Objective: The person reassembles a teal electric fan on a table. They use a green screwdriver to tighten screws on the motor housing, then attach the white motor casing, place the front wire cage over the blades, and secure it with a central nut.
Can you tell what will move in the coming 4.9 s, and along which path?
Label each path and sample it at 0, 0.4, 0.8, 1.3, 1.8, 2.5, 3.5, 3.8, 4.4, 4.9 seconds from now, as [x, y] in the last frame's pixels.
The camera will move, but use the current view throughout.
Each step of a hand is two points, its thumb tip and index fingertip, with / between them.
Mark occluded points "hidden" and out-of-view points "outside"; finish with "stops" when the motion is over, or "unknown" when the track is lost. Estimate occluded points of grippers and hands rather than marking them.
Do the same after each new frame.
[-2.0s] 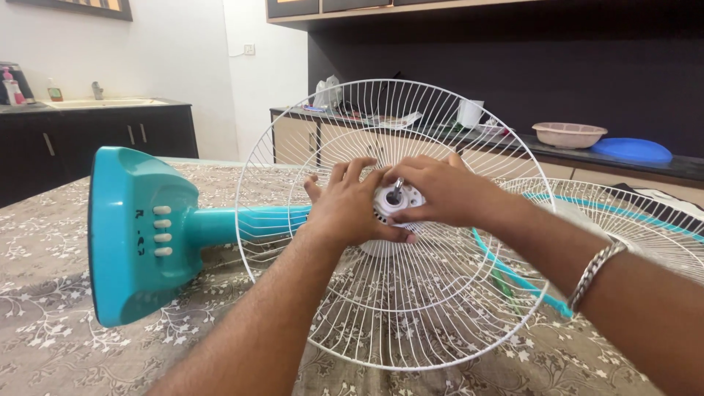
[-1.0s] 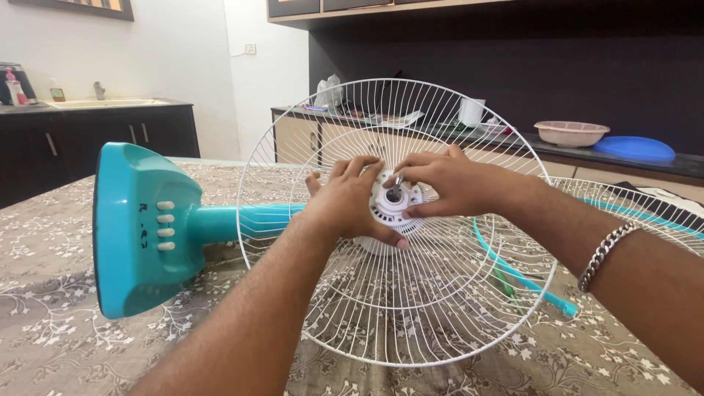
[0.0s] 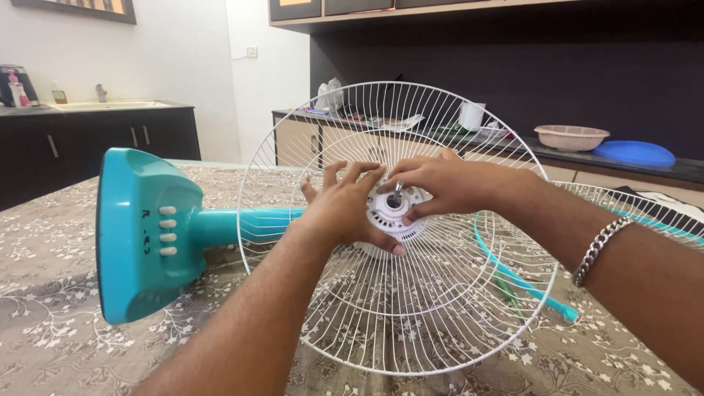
left hand: [398, 266]/[381, 172] [400, 265]/[382, 171] [398, 267]/[380, 172] [402, 263]/[381, 170] [402, 262]/[381, 169] [400, 265]/[379, 169] [377, 264]/[376, 170] [377, 238]/[366, 169] [241, 216]/[271, 230] [240, 208]/[276, 219]
right hand: [408, 227]/[379, 198] [378, 223]/[401, 200] [399, 225]/[384, 189] [391, 227]/[405, 189] [376, 223]/[406, 195] [392, 226]/[407, 193] [383, 220]/[396, 193] [378, 212]/[397, 186] [393, 225]/[383, 188] [402, 228]/[409, 188]

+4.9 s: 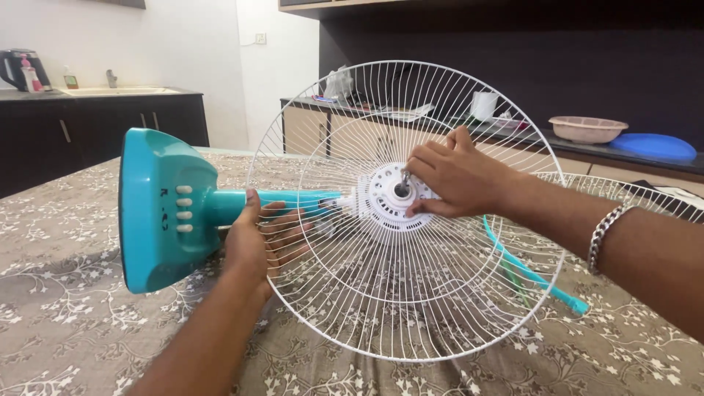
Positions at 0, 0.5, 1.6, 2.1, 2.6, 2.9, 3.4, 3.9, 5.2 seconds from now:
white plastic lock nut: [403, 190] [398, 182] [401, 183] [400, 175] [400, 176] [397, 166] [394, 165] [394, 178] [395, 180]
left hand: [248, 193]/[283, 205] [244, 194]/[280, 202] [248, 190]/[283, 200] [250, 183]/[285, 198] [248, 186]/[282, 198] [239, 174]/[276, 185] [256, 166]/[276, 177] [245, 188]/[281, 199] [248, 190]/[275, 207]
right hand: [410, 215]/[417, 174] [380, 196]/[416, 190] [419, 197]/[410, 166] [424, 194]/[403, 163] [416, 200]/[404, 160] [401, 196]/[411, 157] [389, 192]/[419, 163] [378, 198]/[414, 185] [397, 194]/[431, 183]

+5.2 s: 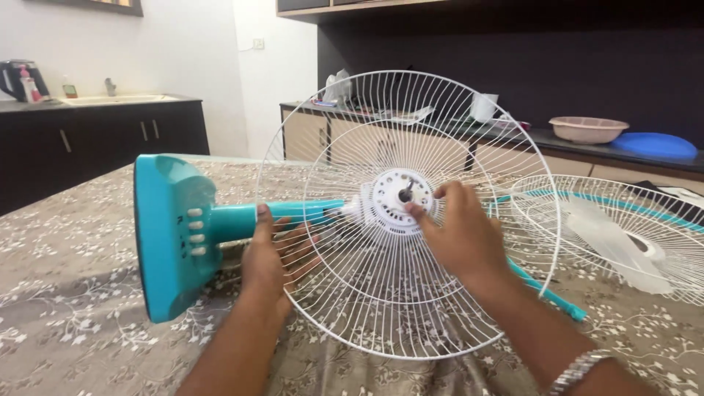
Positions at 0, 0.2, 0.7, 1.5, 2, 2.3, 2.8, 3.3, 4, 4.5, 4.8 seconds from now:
left hand: [258, 207]/[284, 222] [259, 203]/[240, 218] [262, 224]/[243, 235] [253, 222]/[282, 230] [252, 228]/[267, 234] [274, 230]/[259, 234] [396, 215]/[400, 204] [402, 215]/[410, 212] [404, 231]/[408, 222] [404, 224]/[407, 215] [404, 214]/[407, 205]
right hand: [407, 207]/[440, 195] [518, 172]/[532, 182] [553, 281]/[548, 274] [565, 281]/[561, 269] [572, 285]/[567, 282] [587, 277]/[579, 278] [490, 205]/[477, 203] [418, 222]/[414, 218] [418, 223]/[413, 227] [416, 222]/[414, 222] [420, 208]/[416, 232]

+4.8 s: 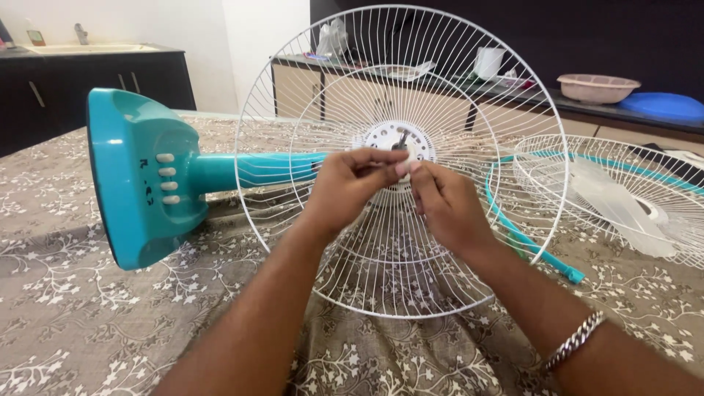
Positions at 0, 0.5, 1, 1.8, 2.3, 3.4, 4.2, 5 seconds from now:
left hand: [398, 172]/[403, 163] [406, 162]/[396, 128] [397, 161]/[387, 138] [398, 159]/[394, 130] [403, 157]/[392, 138] [402, 168]/[406, 164] [406, 173]/[404, 168] [407, 173]/[403, 166]
right hand: [417, 167]/[412, 193] [422, 163]/[410, 172] [420, 168]/[407, 170] [417, 172]/[411, 185] [418, 172]/[411, 183] [417, 171]/[427, 160] [417, 165]/[424, 150] [429, 158]/[438, 142]

